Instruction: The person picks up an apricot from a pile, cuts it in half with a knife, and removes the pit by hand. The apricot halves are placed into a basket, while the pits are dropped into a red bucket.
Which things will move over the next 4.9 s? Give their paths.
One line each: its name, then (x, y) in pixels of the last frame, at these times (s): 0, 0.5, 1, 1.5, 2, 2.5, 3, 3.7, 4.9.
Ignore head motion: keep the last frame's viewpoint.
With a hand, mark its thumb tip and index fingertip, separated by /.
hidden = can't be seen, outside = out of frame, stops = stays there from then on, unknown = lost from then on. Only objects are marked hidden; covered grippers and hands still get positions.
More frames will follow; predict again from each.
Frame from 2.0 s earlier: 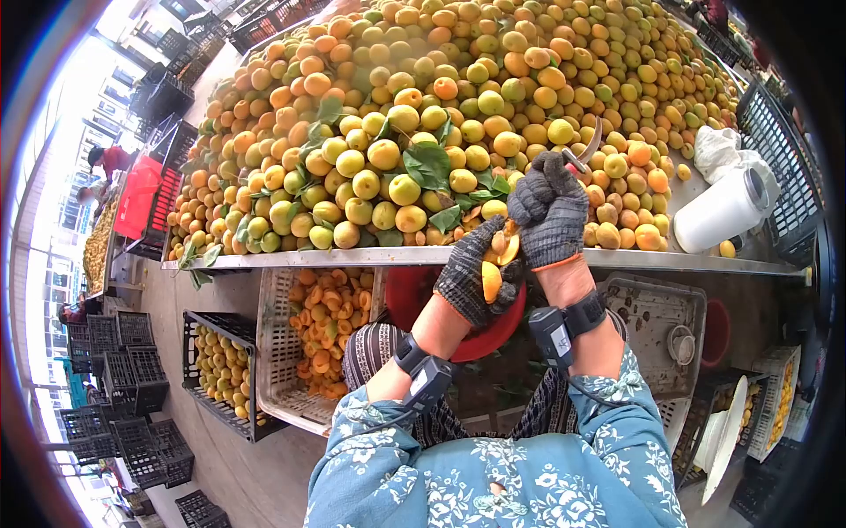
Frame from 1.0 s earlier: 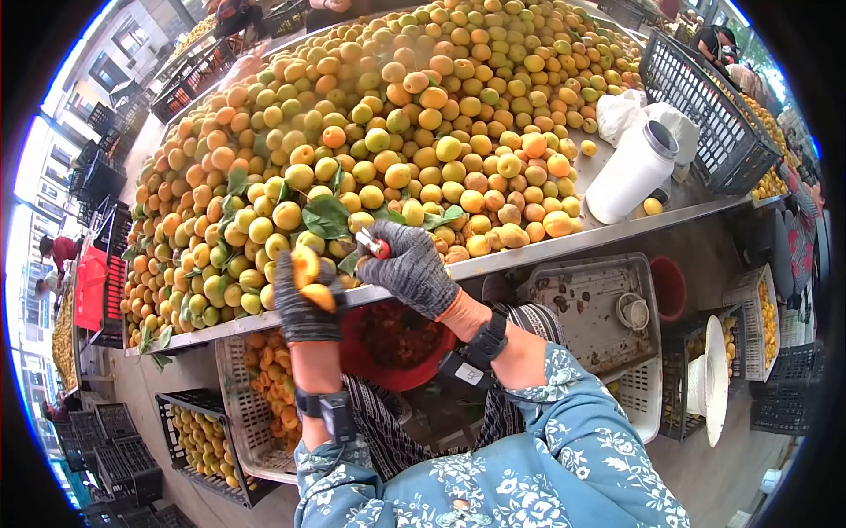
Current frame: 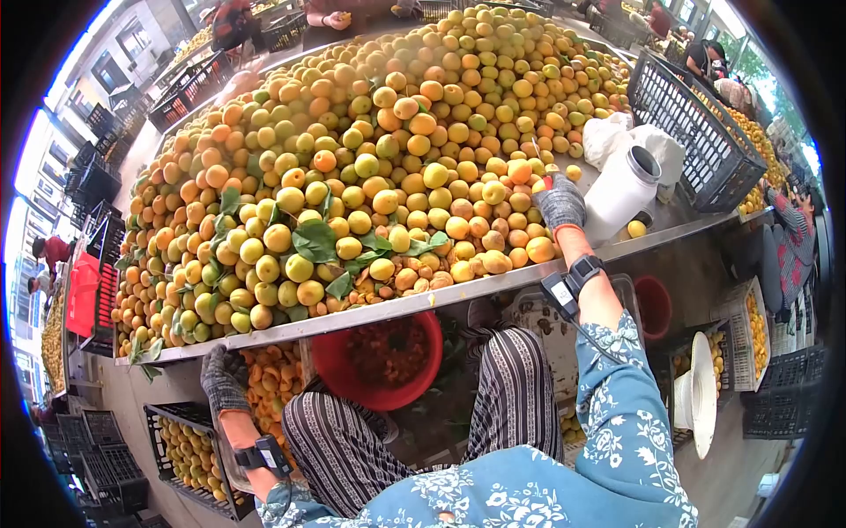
red-handled curved knife: (546, 176) (503, 188) (361, 256) (338, 308) (355, 283) (374, 258) (369, 260) (371, 258) (406, 217)
orange apricot: (539, 189) (468, 222) (319, 284) (300, 288) (319, 271) (330, 269) (361, 281) (360, 278) (390, 245)
left hand: (215, 345)/(220, 347) (346, 298)/(350, 283) (309, 301)/(316, 263) (296, 296)/(296, 269) (286, 262)/(319, 259) (301, 260)/(330, 260) (344, 266)/(373, 272) (349, 274)/(368, 283) (342, 267)/(348, 271)
right hand: (541, 187)/(553, 177) (470, 244)/(460, 207) (350, 276)/(351, 261) (343, 322)/(342, 322) (358, 290)/(357, 301) (376, 266)/(374, 269) (355, 302)/(353, 268) (356, 300)/(349, 272) (399, 225)/(397, 234)

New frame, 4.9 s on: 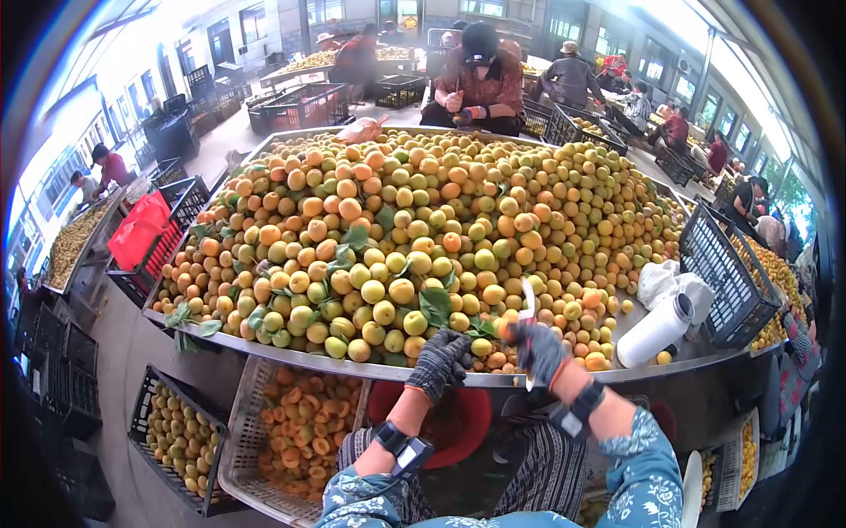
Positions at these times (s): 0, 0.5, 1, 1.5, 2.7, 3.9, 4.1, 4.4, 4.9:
red-handled curved knife: (526, 313) (542, 245) (585, 277) (618, 302) (497, 322) (461, 342) (461, 339) (458, 340) (457, 346)
reddish-orange apricot: (591, 298) (591, 298) (591, 298) (591, 298) (476, 337) (442, 326) (450, 329) (444, 323) (448, 330)
left hand: (465, 335)/(465, 339) (468, 337)/(465, 340) (469, 338)/(465, 341) (469, 340)/(466, 339) (471, 340)/(483, 328) (442, 334)/(443, 314) (455, 337)/(450, 317) (443, 324)/(447, 311) (438, 316)/(450, 319)
right hand: (520, 317)/(515, 323) (523, 255)/(518, 248) (566, 283)/(563, 279) (602, 306)/(605, 306) (480, 354)/(484, 319) (462, 353)/(458, 359) (461, 350)/(457, 354) (455, 357)/(449, 355) (459, 359)/(462, 340)

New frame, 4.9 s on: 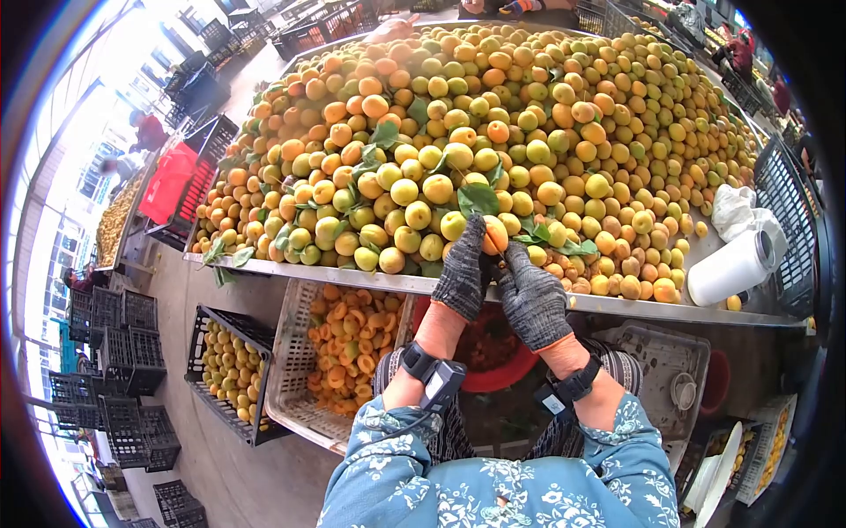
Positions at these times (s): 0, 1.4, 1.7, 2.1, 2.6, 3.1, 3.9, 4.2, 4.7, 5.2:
red-handled curved knife: (501, 256) (549, 233) (549, 230) (586, 221) (603, 220) (570, 228) (536, 243) (542, 240) (581, 221) (565, 229)
reddish-orange apricot: (492, 235) (516, 251) (529, 258) (527, 255) (522, 253) (518, 262) (522, 258) (523, 256) (512, 257) (363, 265)
left hand: (475, 218)/(493, 222) (514, 237)/(519, 234) (526, 245)/(537, 244) (521, 253)/(526, 249) (497, 254)/(514, 239) (520, 247)/(530, 238) (546, 273)/(531, 241) (544, 271)/(534, 249) (518, 257)/(528, 239) (341, 259)/(361, 240)
right hand: (503, 273)/(507, 248) (528, 258)/(540, 222) (526, 267)/(531, 236) (561, 252)/(550, 235) (581, 250)/(563, 226) (542, 248)/(544, 229) (531, 259)/(541, 240) (536, 253)/(542, 237) (559, 238)/(556, 234) (547, 245)/(549, 231)

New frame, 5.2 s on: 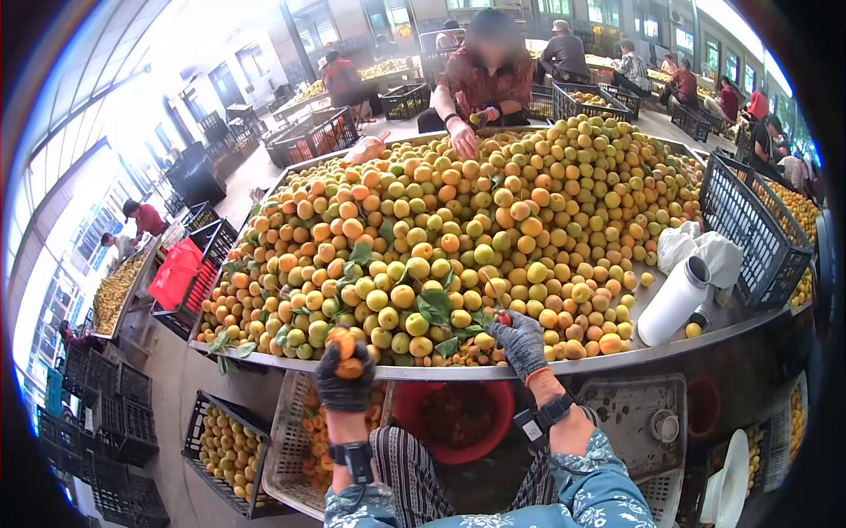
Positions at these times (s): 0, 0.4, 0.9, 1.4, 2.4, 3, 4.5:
red-handled curved knife: (502, 313) (505, 308) (499, 215) (507, 239) (633, 309) (616, 321) (485, 295)
reddish-orange apricot: (345, 352) (312, 426) hidden hidden hidden hidden hidden
large yellow-orange apricot: (609, 343) (609, 343) (609, 343) (609, 343) (609, 343) (608, 342) (433, 306)
left hand: (329, 349)/(343, 335) (304, 418)/(311, 417) (319, 433)/(323, 434) (336, 463)/(337, 463) (354, 453)/(344, 451) (325, 434)/(333, 437) (422, 307)/(429, 292)
right hand: (487, 328)/(491, 317) (498, 313)/(500, 317) (498, 211)/(493, 220) (505, 237)/(505, 249) (622, 327)/(629, 319) (609, 340)/(619, 333) (470, 311)/(476, 303)

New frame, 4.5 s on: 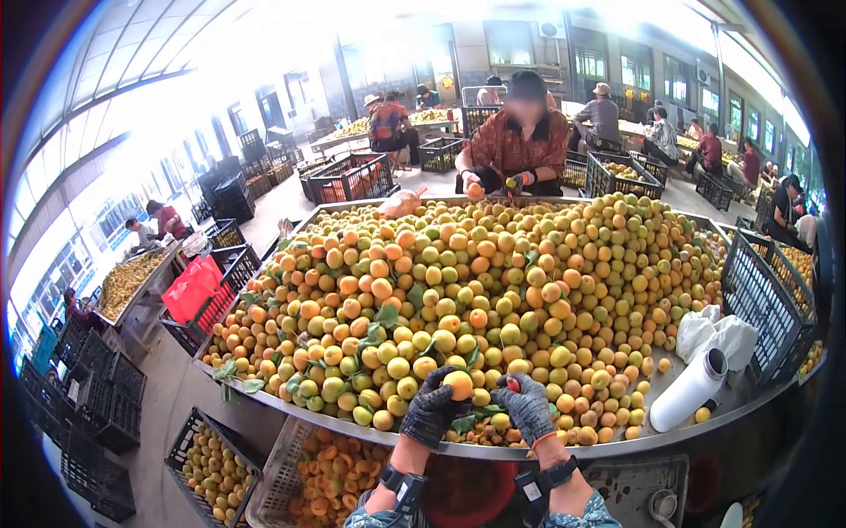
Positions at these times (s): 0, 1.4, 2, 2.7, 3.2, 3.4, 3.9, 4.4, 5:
red-handled curved knife: (510, 379) (510, 375) (508, 376) (518, 321) (514, 260) (506, 249) (492, 240) (477, 244) (483, 237)
large yellow-orange apricot: (457, 385) (468, 400) (471, 401) (481, 414) stops
left hand: (448, 387)/(456, 371) (460, 396)/(469, 382) (465, 398)/(472, 383) (472, 408)/(483, 395) stops
right hand: (493, 394)/(499, 385) (507, 380)/(506, 381) (506, 382)/(505, 385) (520, 325)/(518, 327) (513, 260)/(515, 266) (507, 244)/(505, 252) (491, 233)/(489, 242) (476, 239)/(475, 249) (483, 229)/(482, 237)

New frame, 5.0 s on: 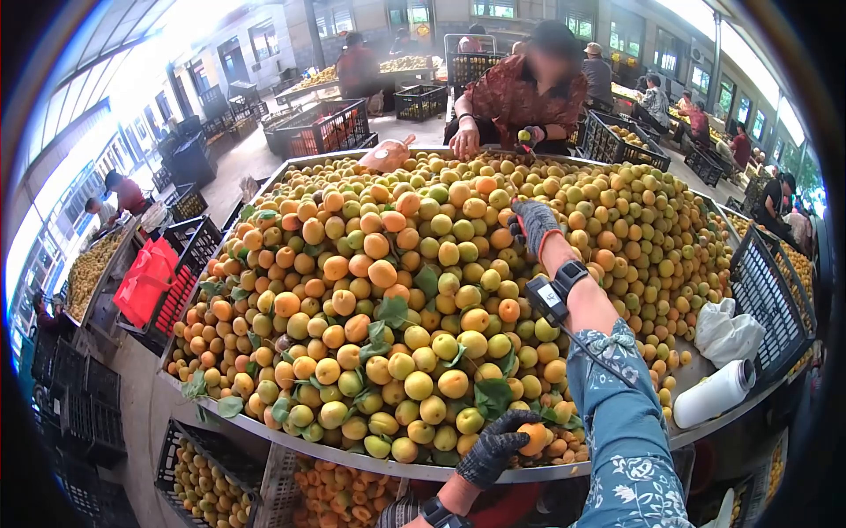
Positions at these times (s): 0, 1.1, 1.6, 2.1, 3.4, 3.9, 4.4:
red-handled curved knife: (514, 206) (509, 238) (481, 335) (536, 356) (528, 220) (521, 213) (529, 227)
right hand: (515, 197)/(512, 206) (510, 235)/(506, 244) (489, 342)/(480, 344) (544, 372)/(530, 369) (531, 212)/(528, 216) (525, 209)/(517, 220) (531, 223)/(523, 232)

